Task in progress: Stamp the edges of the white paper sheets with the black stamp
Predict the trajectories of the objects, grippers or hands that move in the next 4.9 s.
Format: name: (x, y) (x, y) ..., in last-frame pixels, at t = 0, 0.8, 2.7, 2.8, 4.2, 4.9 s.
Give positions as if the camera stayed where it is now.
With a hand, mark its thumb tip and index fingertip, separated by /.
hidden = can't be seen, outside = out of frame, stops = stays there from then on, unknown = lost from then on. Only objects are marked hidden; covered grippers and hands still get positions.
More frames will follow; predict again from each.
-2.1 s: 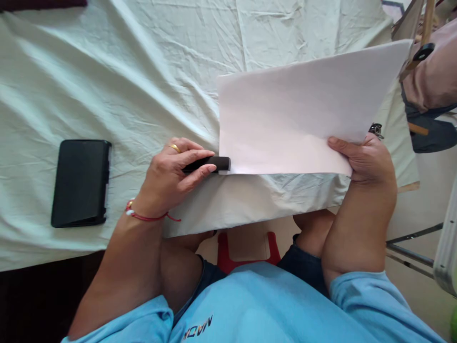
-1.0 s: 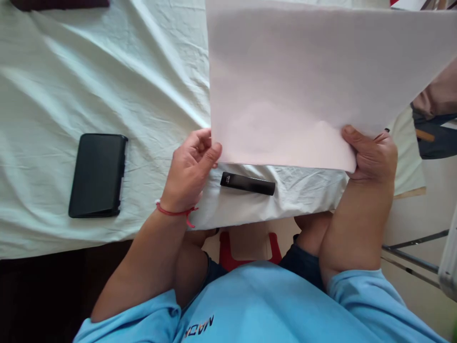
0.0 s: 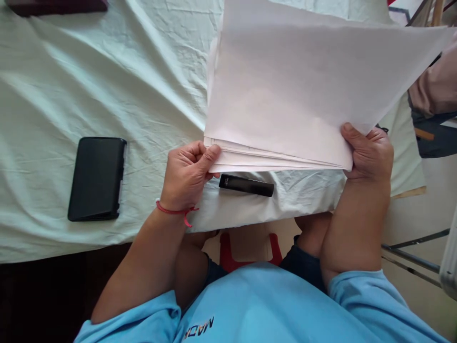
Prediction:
stack of white paper sheets: (303, 92) (292, 90) (293, 136) (306, 109) (294, 81) (290, 106)
left hand: (227, 142)/(208, 166) (218, 140)/(207, 153) (219, 132)/(212, 130) (215, 126)/(211, 131) (226, 142)/(217, 151) (225, 148)/(220, 148)
right hand: (340, 126)/(346, 125) (333, 125)/(336, 121) (326, 128)/(328, 125) (328, 126)/(331, 121) (338, 125)/(348, 118) (316, 132)/(324, 131)

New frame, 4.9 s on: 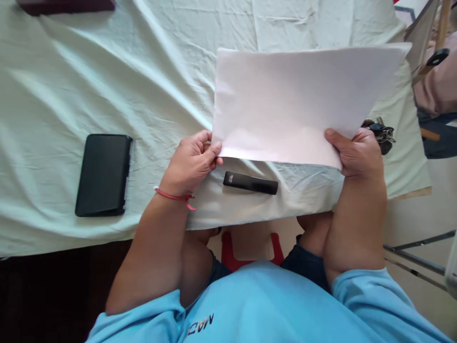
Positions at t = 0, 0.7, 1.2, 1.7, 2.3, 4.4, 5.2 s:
stack of white paper sheets: (294, 105) (319, 95) (319, 102) (309, 118) (310, 123) (308, 95) (308, 103)
black stapler: (251, 183) (251, 183) (214, 157) (208, 155) (211, 156) hidden (212, 186)
left hand: (229, 146)/(224, 146) (253, 172)/(245, 157) (212, 160)/(215, 150) (213, 160)/(211, 149) (217, 160)/(214, 149) unknown
right hand: (321, 131)/(328, 130) (339, 126)/(349, 124) (338, 131)/(344, 129) (332, 136)/(339, 135) (331, 140)/(339, 139) (327, 117)/(336, 118) (335, 123)/(342, 124)

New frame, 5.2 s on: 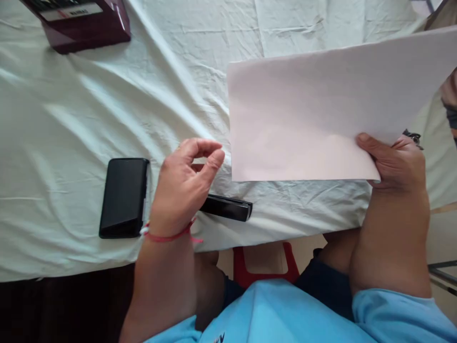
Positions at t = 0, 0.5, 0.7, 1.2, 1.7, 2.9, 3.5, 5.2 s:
stack of white paper sheets: (321, 114) (304, 121) (298, 116) (291, 123) (292, 125) (295, 116) (294, 111) (294, 108)
left hand: (230, 151)/(225, 154) (237, 165)/(218, 141) (239, 167)/(230, 158) (215, 140)/(214, 154) (227, 153)/(207, 169) (224, 151)/(200, 169) (225, 147)/(220, 153) (234, 161)/(219, 153)
right hand: (354, 136)/(360, 134) (328, 134)/(337, 132) (329, 132)/(338, 128) (325, 140)/(335, 131) (323, 135)/(333, 132) (328, 135)/(337, 127) (329, 132)/(336, 126) (336, 127)/(340, 128)

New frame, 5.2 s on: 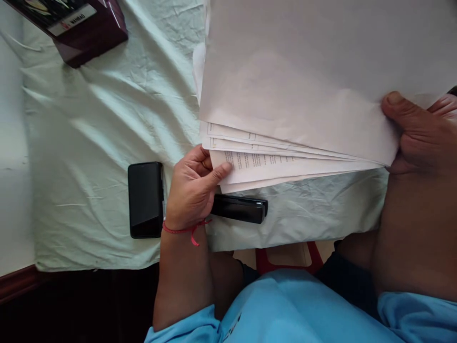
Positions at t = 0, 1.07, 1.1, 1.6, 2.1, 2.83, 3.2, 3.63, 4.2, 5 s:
stack of white paper sheets: (314, 81) (308, 105) (309, 105) (275, 93) (282, 83) (292, 85) (296, 86) (287, 99) (282, 105) (293, 105)
left hand: (243, 158)/(226, 150) (220, 152)/(200, 142) (217, 152)/(198, 140) unknown
right hand: (375, 99)/(379, 100) (371, 142)/(380, 122) (375, 142)/(378, 122) (362, 137)/(365, 116) (352, 136)/(360, 111) (353, 136)/(359, 112) (358, 130)/(360, 106) (373, 94)/(369, 127) (344, 113)/(345, 124) (332, 136)/(343, 140)

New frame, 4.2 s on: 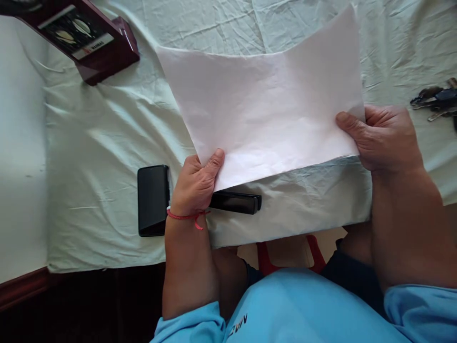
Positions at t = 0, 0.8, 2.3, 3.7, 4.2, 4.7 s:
stack of white paper sheets: (275, 110) (285, 109) (312, 77) (297, 88) (309, 81) (309, 76)
left hand: (230, 145)/(227, 155) (235, 148)/(233, 158) (232, 145)/(229, 152) (220, 141)/(215, 164) (243, 165)/(234, 171) (235, 162)/(229, 148)
right hand: (330, 114)/(333, 125) (322, 135)/(333, 139) (346, 130)/(353, 109) (345, 123)/(362, 108) (340, 121)/(349, 107) (343, 121)/(351, 105)

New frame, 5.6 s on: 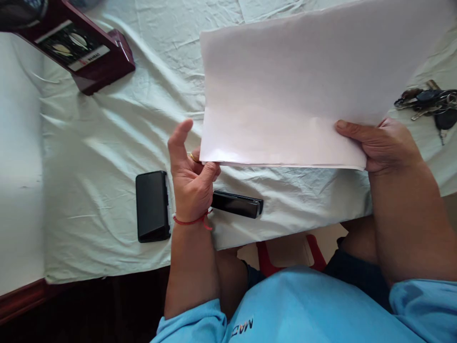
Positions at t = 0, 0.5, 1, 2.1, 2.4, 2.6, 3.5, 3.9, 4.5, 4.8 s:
stack of white paper sheets: (300, 93) (296, 110) (300, 104) (277, 121) (278, 120) (281, 120) (286, 118) stops
left hand: (224, 155)/(199, 126) (227, 156)/(220, 159) (211, 163)/(219, 160) (227, 160)/(221, 156) (233, 160)/(227, 159) (237, 162)/(230, 162) (256, 171)/(246, 161) (250, 162)/(239, 158) (241, 168)/(242, 169) (241, 172)/(242, 174)
right hand: (331, 128)/(338, 110) (326, 122)/(331, 116) (333, 124)/(337, 115) (340, 118)/(338, 107) (300, 144)/(292, 142) (276, 164)/(267, 160) (269, 165)/(264, 165) (269, 165)/(264, 162) (269, 167)/(264, 163) (268, 169)/(264, 166)

